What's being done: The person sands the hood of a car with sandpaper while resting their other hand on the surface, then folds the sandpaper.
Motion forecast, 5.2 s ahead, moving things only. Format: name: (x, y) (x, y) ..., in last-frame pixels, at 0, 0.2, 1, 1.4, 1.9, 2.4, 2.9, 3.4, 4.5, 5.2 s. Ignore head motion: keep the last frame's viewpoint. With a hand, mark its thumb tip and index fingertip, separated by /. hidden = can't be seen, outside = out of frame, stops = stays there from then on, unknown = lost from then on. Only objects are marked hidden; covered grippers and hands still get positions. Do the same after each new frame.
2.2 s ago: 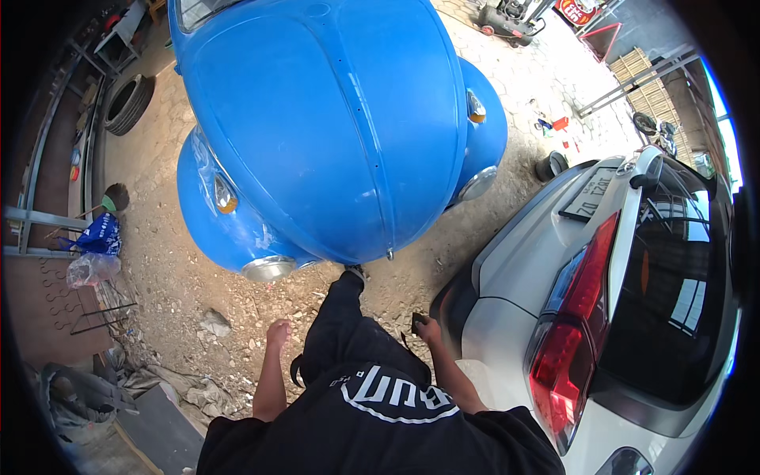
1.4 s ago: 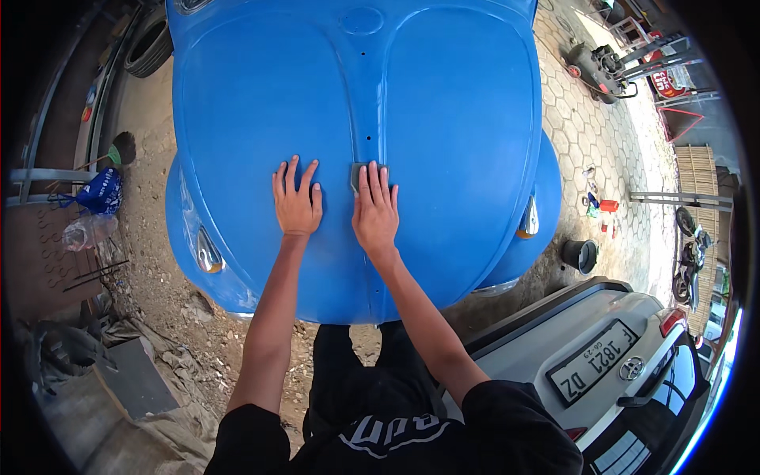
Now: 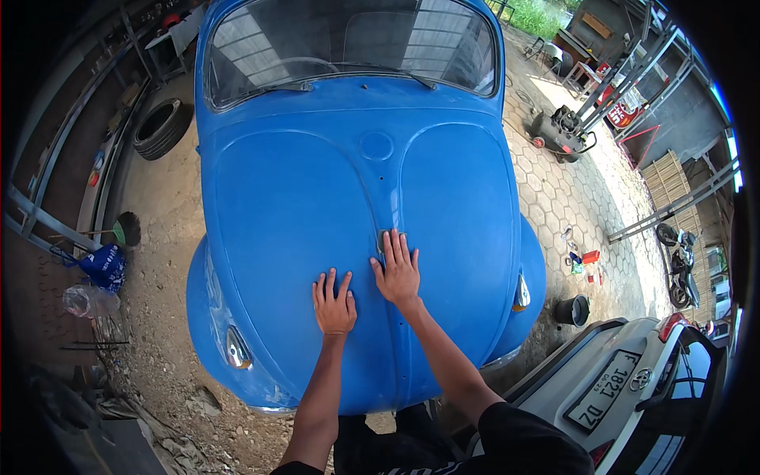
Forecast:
small gray piece of sandpaper: (388, 242) (392, 285) (385, 183) (381, 191) (377, 165) (369, 186) hidden hidden (397, 304) (395, 309)
right hand: (373, 263)/(387, 235) (374, 298)/(389, 271) (370, 197)/(386, 173) (365, 209)/(380, 182) (361, 187)/(376, 161) (354, 207)/(368, 178) unknown

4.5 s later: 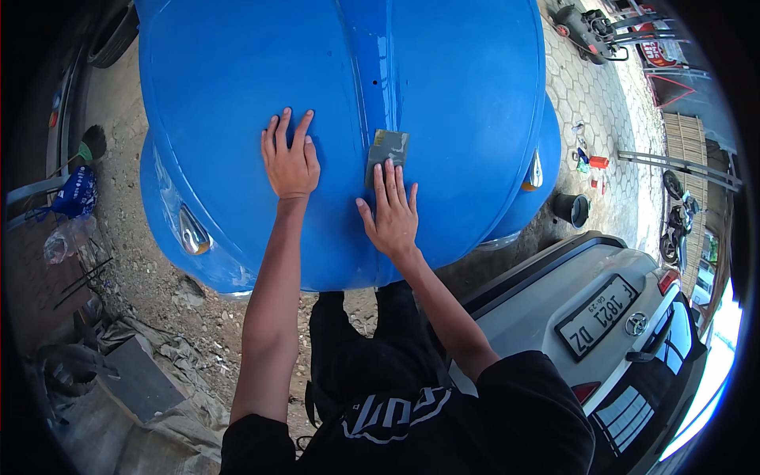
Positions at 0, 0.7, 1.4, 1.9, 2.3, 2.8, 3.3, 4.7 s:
small gray piece of sandpaper: (386, 157) (382, 163) (375, 91) (379, 159) outside (371, 88) (385, 210) (381, 209)
right hand: (362, 200)/(379, 166) (387, 176)/(386, 153) (346, 107)/(368, 77) (351, 172)/(365, 141) (343, 13)/outside (345, 107)/(363, 77) (360, 218)/(371, 189) (360, 212)/(372, 185)

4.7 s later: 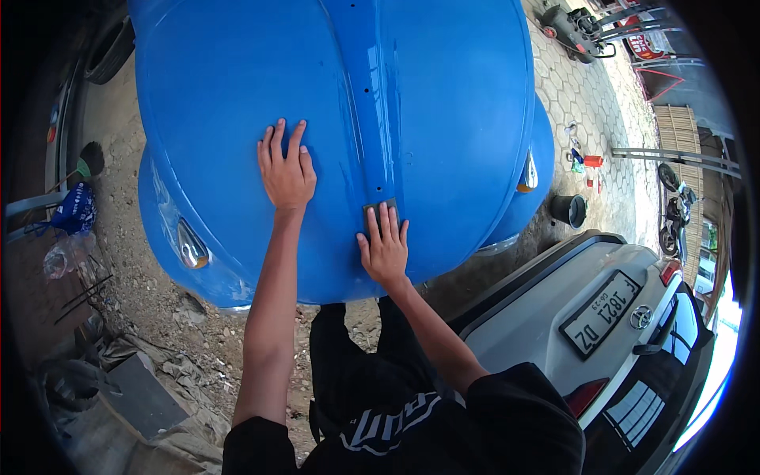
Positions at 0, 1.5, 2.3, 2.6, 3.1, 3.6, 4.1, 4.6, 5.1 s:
small gray piece of sandpaper: (380, 217) (379, 190) (381, 160) (386, 228) (379, 118) (367, 64) (366, 111) (361, 48) outside
left hand: (300, 147)/(303, 123) (290, 194)/(290, 167) (290, 183)/(291, 154) (290, 184)/(290, 156) unknown
right hand: (359, 221)/(369, 194) (354, 203)/(366, 174) (355, 181)/(372, 153) (362, 237)/(375, 214) (354, 136)/(372, 106) (339, 84)/(361, 54) (338, 125)/(355, 94) unknown

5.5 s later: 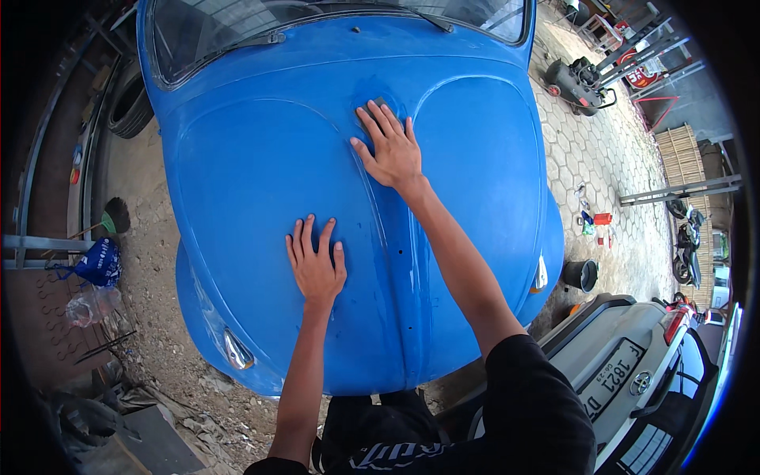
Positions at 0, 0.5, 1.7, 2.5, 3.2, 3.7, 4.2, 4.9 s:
small gray piece of sandpaper: (378, 118) (392, 101) (373, 106) (371, 122) (371, 124) (378, 106) (389, 112) (387, 127)
right hand: (354, 134)/(364, 103) (365, 114)/(379, 87) (347, 127)/(361, 96) (344, 146)/(351, 112) (339, 138)/(358, 110) (348, 119)/(369, 94) (365, 124)/(382, 96) (358, 142)/(373, 110)

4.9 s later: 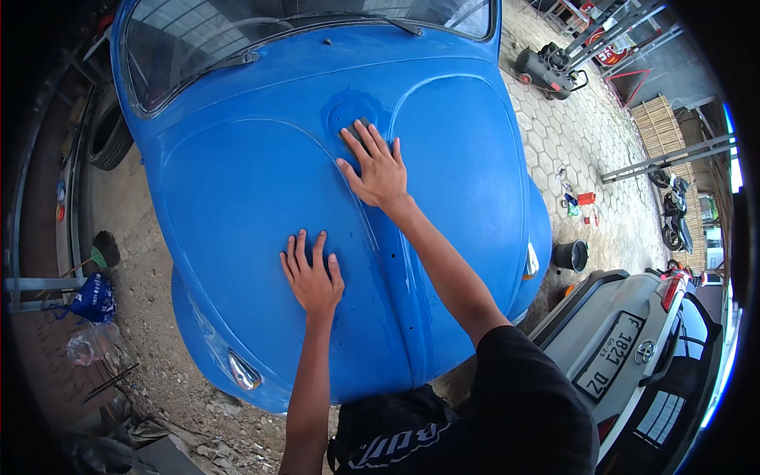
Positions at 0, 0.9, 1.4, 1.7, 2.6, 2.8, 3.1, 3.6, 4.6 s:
small gray piece of sandpaper: (363, 137) (366, 114) (372, 137) (390, 256) (399, 278) (398, 181) (396, 283) (380, 206) (411, 302)
left hand: (332, 251)/(323, 231) (328, 251)/(322, 232) (327, 247)/(324, 227) (322, 244)/(318, 223) (320, 286)/(317, 263) (326, 284)/(322, 261) (316, 289)/(313, 267) unknown
right hand: (336, 154)/(348, 121) (335, 139)/(346, 109) (344, 163)/(358, 131) (362, 273)/(374, 241) (374, 294)/(388, 263) (369, 196)/(385, 164) (372, 301)/(379, 273) (354, 227)/(366, 194) (383, 319)/(396, 293)

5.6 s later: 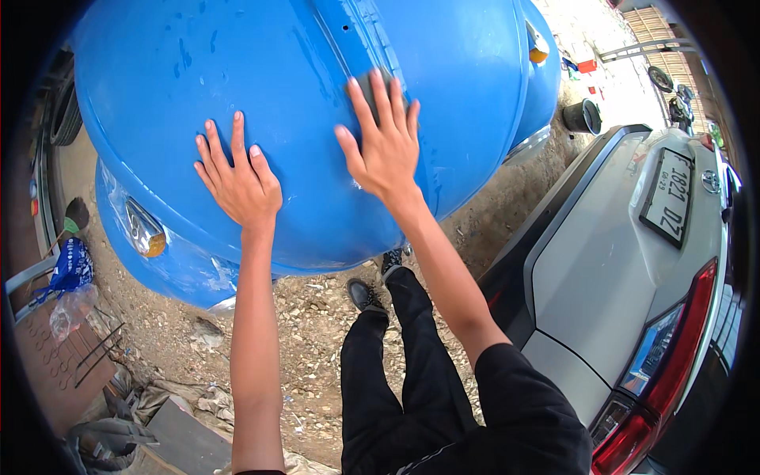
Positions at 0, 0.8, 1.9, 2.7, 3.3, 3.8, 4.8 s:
small gray piece of sandpaper: (376, 100) (408, 244) (312, 8) (338, 38) outside outside outside
left hand: (250, 147)/(239, 113) (235, 137)/(225, 99) (251, 167)/(239, 137) (242, 59)/(233, 34) (237, 35)/(233, 13) (241, 38)/(240, 20) (240, 45)/(243, 28)
right hand: (336, 127)/(354, 84) (385, 250)/(398, 235) (279, 39)/(290, 4) (308, 66)/(312, 33) (282, 22)/outside outside outside

